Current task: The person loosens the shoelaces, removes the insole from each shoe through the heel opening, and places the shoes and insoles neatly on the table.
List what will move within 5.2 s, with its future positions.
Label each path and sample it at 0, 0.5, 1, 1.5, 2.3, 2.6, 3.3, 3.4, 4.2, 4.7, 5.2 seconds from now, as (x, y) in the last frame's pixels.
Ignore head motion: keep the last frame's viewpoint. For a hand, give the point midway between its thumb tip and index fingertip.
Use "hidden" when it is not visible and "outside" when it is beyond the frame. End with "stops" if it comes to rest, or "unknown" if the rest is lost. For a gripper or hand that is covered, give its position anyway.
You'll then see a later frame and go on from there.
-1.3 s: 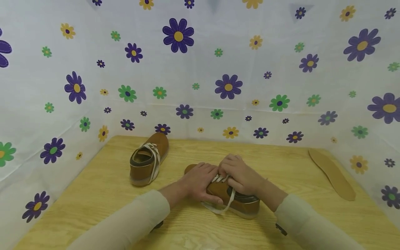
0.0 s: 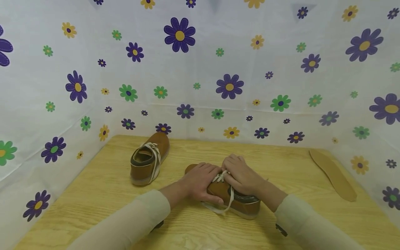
white shoelace: (226, 181) (227, 181) (230, 178) (236, 176) (255, 169) (263, 161) (278, 147) (279, 147) (295, 137) (285, 146) (275, 155)
right hand: (217, 170) (218, 171) (220, 169) (225, 166) (253, 154) (263, 144) (280, 126) (281, 125) (307, 110) unknown

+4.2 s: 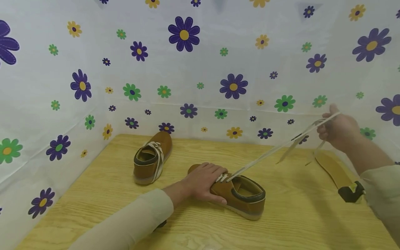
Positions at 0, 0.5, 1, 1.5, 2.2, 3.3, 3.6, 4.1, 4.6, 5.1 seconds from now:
white shoelace: (300, 138) (290, 146) (280, 155) (270, 163) stops

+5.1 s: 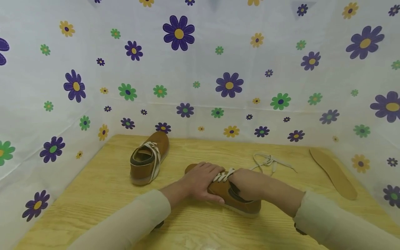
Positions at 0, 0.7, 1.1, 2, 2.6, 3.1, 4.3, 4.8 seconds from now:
right hand: (227, 187) (228, 185) (228, 184) (229, 178) (230, 176) (229, 192) (241, 186) (243, 186)

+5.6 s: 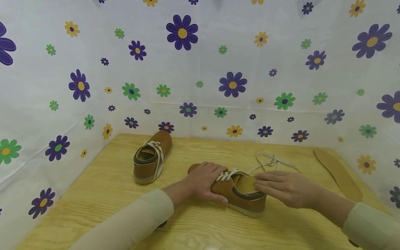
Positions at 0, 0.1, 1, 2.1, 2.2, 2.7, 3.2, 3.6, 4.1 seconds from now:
right hand: (252, 184) (253, 184) (243, 189) (252, 183) (253, 183) (258, 182) (259, 183) (246, 187) (243, 189)

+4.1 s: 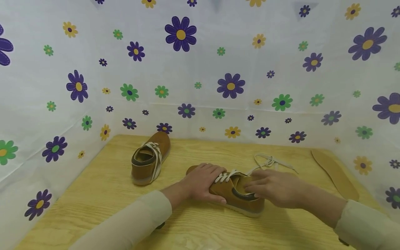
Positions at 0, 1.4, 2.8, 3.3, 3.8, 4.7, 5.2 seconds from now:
tan insole: (243, 185) (249, 184) (308, 149) (316, 158) (313, 173) stops
left hand: (219, 181) (218, 181) (218, 181) (219, 181) (224, 172) (243, 178) (239, 185)
right hand: (241, 189) (257, 182) (297, 149) (305, 163) (298, 174) stops

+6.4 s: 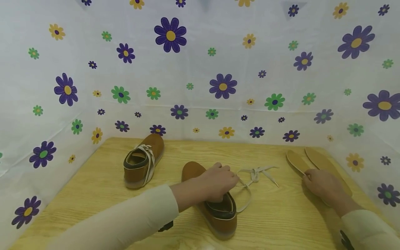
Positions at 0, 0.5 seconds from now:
brown leather shoe: (211, 199) (192, 197)
white shoelace: (252, 177) (241, 182)
left hand: (220, 185) (197, 182)

